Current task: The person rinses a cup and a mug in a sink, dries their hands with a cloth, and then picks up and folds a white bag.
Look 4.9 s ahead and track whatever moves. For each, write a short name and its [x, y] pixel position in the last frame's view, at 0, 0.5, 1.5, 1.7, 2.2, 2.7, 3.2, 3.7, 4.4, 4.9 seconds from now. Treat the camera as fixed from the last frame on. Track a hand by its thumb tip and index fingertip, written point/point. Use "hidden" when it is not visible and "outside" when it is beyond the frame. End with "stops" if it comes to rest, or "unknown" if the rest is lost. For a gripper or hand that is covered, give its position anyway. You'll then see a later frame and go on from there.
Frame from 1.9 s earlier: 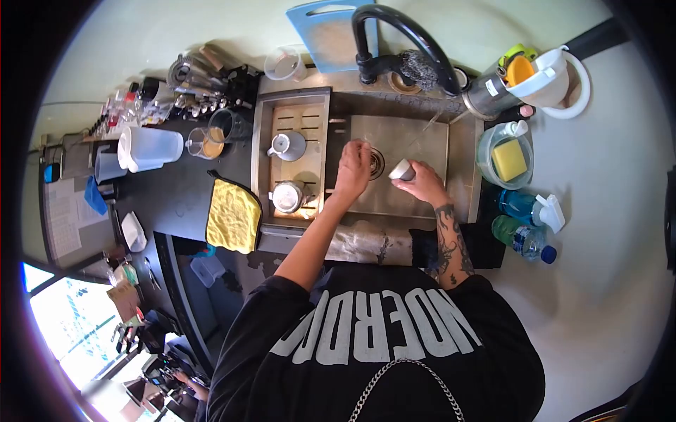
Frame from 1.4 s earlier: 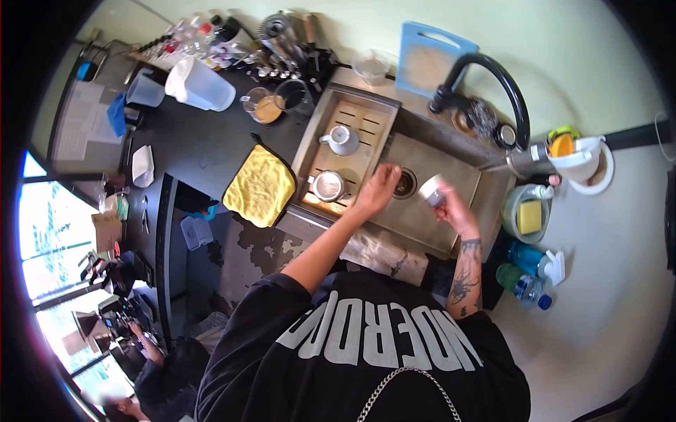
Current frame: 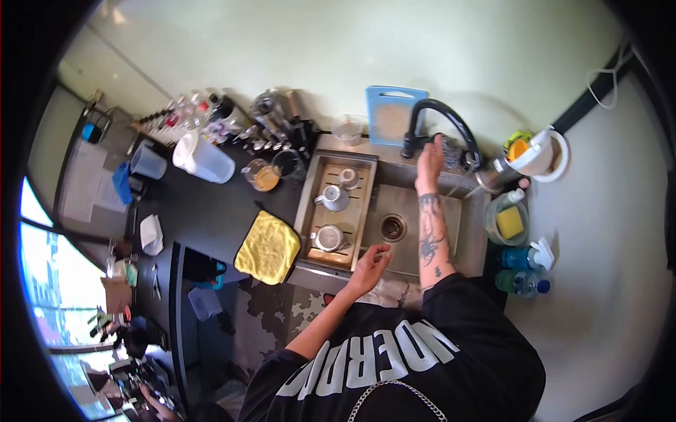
yellow and gray cloth: [267, 248] [267, 248] [267, 248] [267, 248] [267, 248] [265, 250] [227, 326] [218, 336] [172, 375] [162, 375]
left hand: [388, 255]/[386, 247] [400, 237]/[396, 231] [446, 242]/[445, 228] [446, 255]/[445, 235] [396, 277]/[392, 258] [263, 254]/[258, 243] [217, 361]/[193, 344] [217, 357]/[185, 343] [141, 414]/[113, 388] outside/[132, 380]
right hand: [427, 146]/[438, 134] [409, 220]/[406, 209] [442, 226]/[445, 224] [439, 248]/[444, 234] [434, 219]/[443, 206] [313, 266]/[311, 255] [217, 308]/[210, 294] [211, 335]/[199, 321] [181, 360]/[163, 336] [167, 380]/[144, 354]

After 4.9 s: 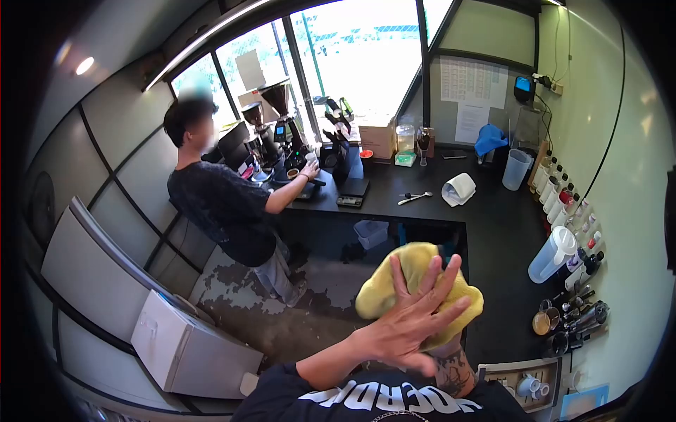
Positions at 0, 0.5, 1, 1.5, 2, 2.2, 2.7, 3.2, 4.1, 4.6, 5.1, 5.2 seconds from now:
yellow and gray cloth: [418, 291] [380, 266] [341, 277] [337, 281] [347, 307] [321, 285] [303, 282] [369, 292] [373, 303] [374, 260] [310, 320] [326, 304]
left hand: [423, 379]/[467, 293] [362, 345]/[418, 262] [308, 267]/[315, 212] [342, 255]/[362, 245] [342, 272]/[357, 261] [319, 274]/[334, 260] [304, 263]/[312, 251] [353, 281]/[357, 269] [372, 346]/[394, 301] [364, 248]/[363, 227] [384, 302]/[379, 291] [384, 305]/[382, 294]
right hand: [414, 299]/[433, 257] [386, 292]/[387, 237] [351, 264]/[342, 235] [343, 257]/[357, 212] [315, 296]/[318, 260] [310, 308]/[311, 268] [321, 292]/[311, 253] [357, 302]/[346, 287] [366, 320]/[361, 313] [374, 271]/[370, 262] [318, 318]/[312, 314] [336, 308]/[332, 301]

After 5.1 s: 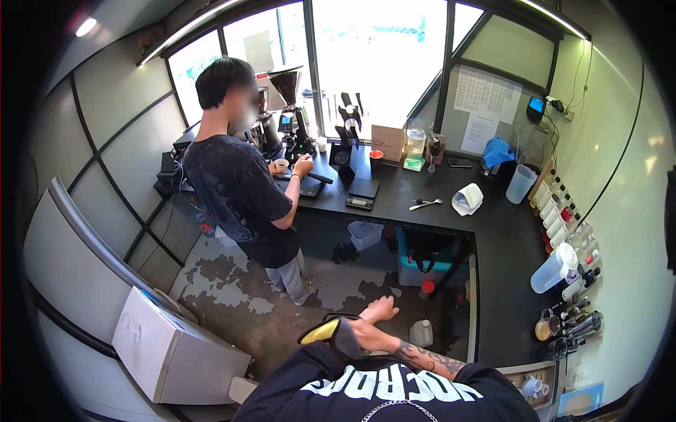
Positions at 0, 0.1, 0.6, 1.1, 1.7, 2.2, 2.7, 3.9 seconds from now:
yellow and gray cloth: [334, 333] [350, 315] [388, 306] [381, 285] [365, 319] [395, 298] [407, 302] [392, 295]
left hand: [399, 310]/[393, 298] [400, 313]/[395, 302] [413, 317]/[419, 308] [383, 278]/[399, 268] [428, 298]/[426, 248] [428, 341]/[431, 261] [401, 363]/[433, 307] [367, 278]/[376, 262]
right hand: [345, 332]/[338, 328] [363, 320]/[357, 312] [455, 255]/[449, 243] [409, 275]/[394, 278] [383, 305]/[364, 300] [405, 298]/[402, 262] [401, 312]/[394, 275] [362, 312]/[344, 278]

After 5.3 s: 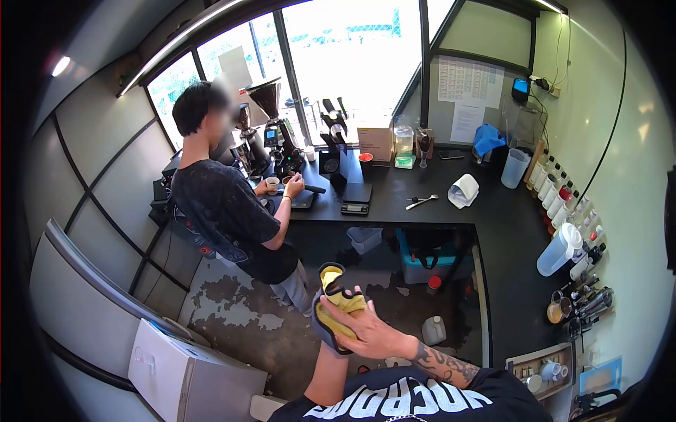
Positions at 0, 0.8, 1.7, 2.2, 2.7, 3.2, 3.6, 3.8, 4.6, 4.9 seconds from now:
yellow and gray cloth: [338, 308] [333, 308] [374, 305] [410, 311] [392, 314] [376, 337] [392, 279] [365, 327] [403, 321] [396, 288]
left hand: [317, 303]/[335, 289] [319, 299]/[338, 282] [386, 319]/[384, 300] [375, 302]/[402, 294] [435, 339]/[437, 296] [458, 305]/[464, 269] [391, 265]/[386, 242] [398, 294]/[385, 278] [386, 296]/[411, 302] [360, 283]/[384, 278]
right hand: [337, 336]/[324, 300] [353, 322]/[343, 288] [360, 319]/[347, 298] [377, 317]/[374, 312] [399, 311]/[370, 317] [372, 318]/[346, 313] [379, 281]/[371, 275] [339, 333]/[329, 335] [405, 307]/[413, 288] [439, 279]/[431, 272]

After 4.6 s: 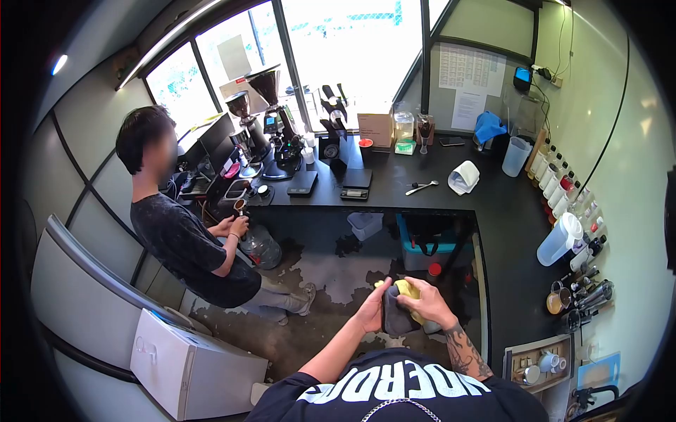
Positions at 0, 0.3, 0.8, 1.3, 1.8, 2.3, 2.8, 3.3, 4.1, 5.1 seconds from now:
yellow and gray cloth: [401, 306] [394, 272] [363, 309] [409, 321] [389, 300] [404, 316] [386, 287] [529, 297] [511, 311] [509, 316]
left hand: [384, 280]/[409, 287] [358, 266]/[382, 262] [383, 308]/[379, 305] [411, 317]/[410, 312] [396, 288]/[402, 282] [425, 305]/[436, 289] [426, 284]/[409, 248] [430, 316]/[449, 293] [511, 323]/[507, 315] [503, 310]/[519, 297]
right hand: [404, 292]/[411, 272] [438, 263]/[430, 256] [395, 313]/[393, 311] [390, 324]/[386, 322] [415, 276]/[410, 270] [346, 244]/[333, 235] [426, 273]/[406, 251] [552, 286]/[546, 264] [501, 313]/[516, 309] [503, 317]/[522, 319]

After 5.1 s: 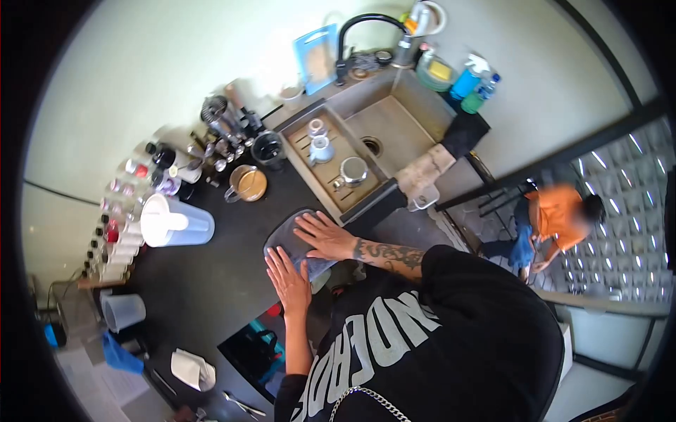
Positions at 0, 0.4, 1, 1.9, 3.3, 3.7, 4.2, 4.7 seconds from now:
white pouch bag: [193, 369] [193, 369] [193, 369] [193, 369] [193, 369] [193, 369] [191, 371] [172, 384]
left hand: [305, 266]/[278, 254] [323, 276]/[299, 257] [447, 191]/[439, 168] [465, 159]/[453, 135] [415, 355]/[413, 360] [360, 372]/[355, 371] [305, 409]/[301, 406] outside
right hand: [310, 256]/[298, 230] [374, 234]/[371, 222] [462, 146]/[468, 130] [473, 132]/[476, 120] [401, 277]/[393, 271] [327, 361]/[317, 355] [201, 377]/[179, 368] [158, 382]/[157, 384]

